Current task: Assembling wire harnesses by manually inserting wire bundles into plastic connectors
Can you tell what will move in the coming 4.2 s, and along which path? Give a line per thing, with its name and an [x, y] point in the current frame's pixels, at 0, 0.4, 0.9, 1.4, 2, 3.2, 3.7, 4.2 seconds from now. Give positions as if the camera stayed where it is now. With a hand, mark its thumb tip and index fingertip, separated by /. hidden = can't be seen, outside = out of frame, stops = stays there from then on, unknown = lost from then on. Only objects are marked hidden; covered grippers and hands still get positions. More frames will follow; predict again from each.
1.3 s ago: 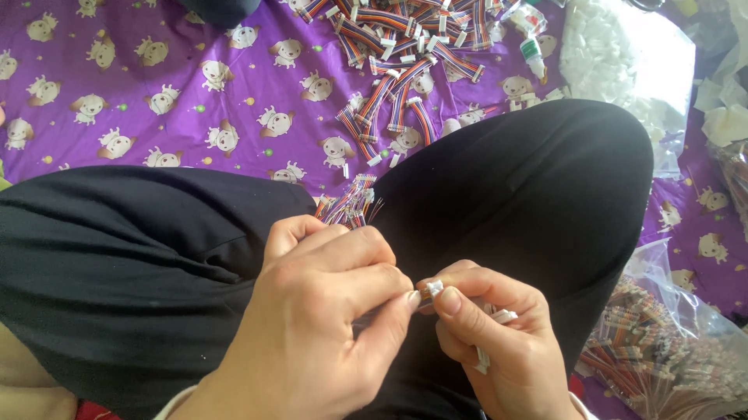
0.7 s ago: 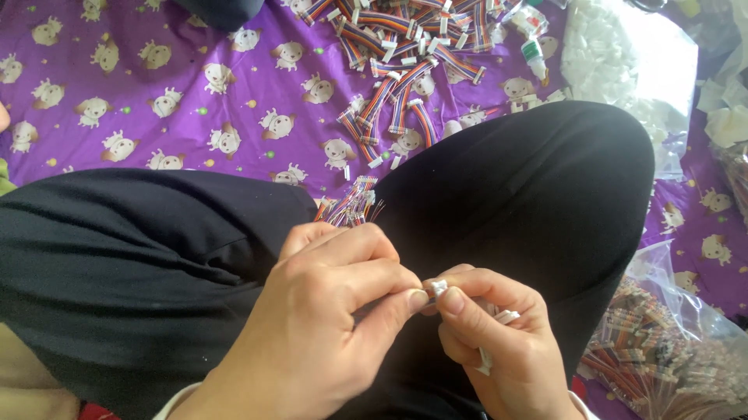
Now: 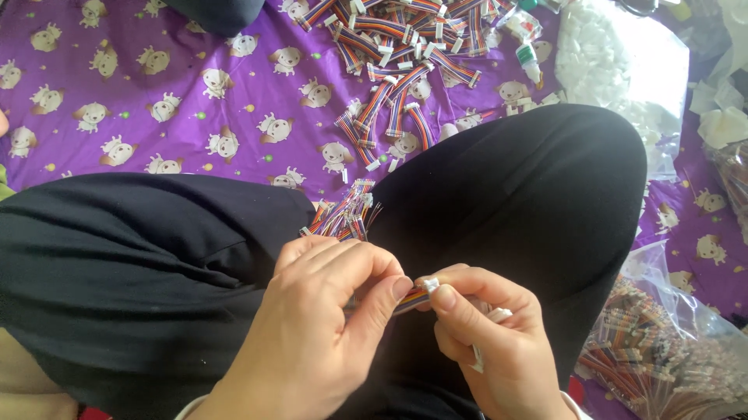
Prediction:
multicolored wire harness with white connectors: [414, 297] [415, 297] [420, 296] [421, 289] [381, 186] hidden hidden hidden
multicolored wire bundle with metal terminals: hidden hidden hidden hidden hidden [399, 264] [400, 301] [407, 362]
handful of white plastic connectors: [496, 317] [490, 320] [491, 322] [498, 308] [507, 276] [460, 329] [460, 361] [503, 351]
left hand: [406, 286]/[394, 301] [407, 286]/[398, 293] [407, 295]/[402, 308] [403, 303]/[420, 306] [357, 204]/[367, 227] [419, 310]/[436, 290] [411, 287]/[440, 285] [439, 344]/[462, 348]
right hand: [446, 296]/[429, 291] [438, 295]/[421, 294] [441, 293]/[421, 296] [454, 280]/[432, 283] [466, 248]/[441, 229] [414, 326]/[406, 335] [408, 361]/[388, 359] [453, 295]/[411, 314]

